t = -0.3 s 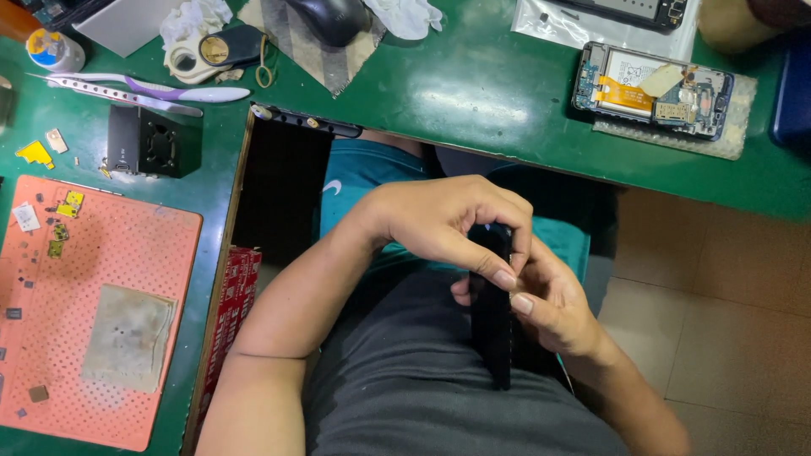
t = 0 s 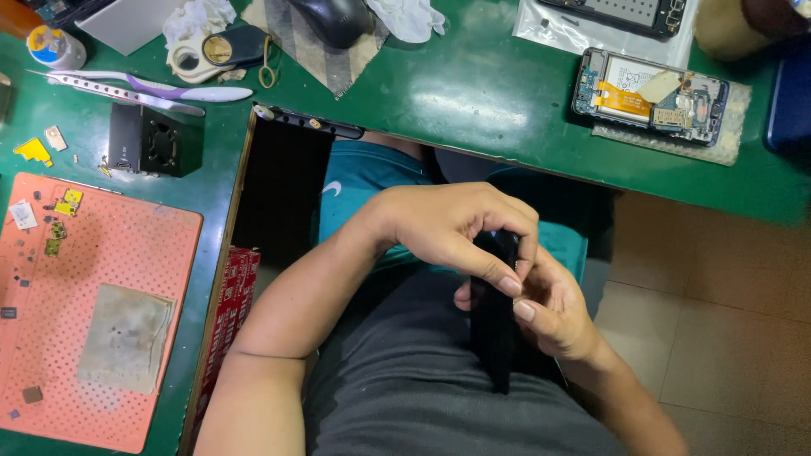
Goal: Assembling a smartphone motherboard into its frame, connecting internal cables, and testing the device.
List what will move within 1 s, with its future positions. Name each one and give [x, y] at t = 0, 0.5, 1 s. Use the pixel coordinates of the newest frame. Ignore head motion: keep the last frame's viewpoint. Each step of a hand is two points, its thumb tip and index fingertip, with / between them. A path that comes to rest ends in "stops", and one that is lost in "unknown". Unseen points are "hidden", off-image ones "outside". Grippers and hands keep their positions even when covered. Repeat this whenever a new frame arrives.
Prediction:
black smartphone: [493, 310] [493, 327] [500, 331]
left hand: [516, 292]/[519, 279] [516, 309]/[521, 296] [530, 316]/[533, 304]
right hand: [515, 306]/[509, 279] [513, 317]/[484, 258] [524, 321]/[489, 265]

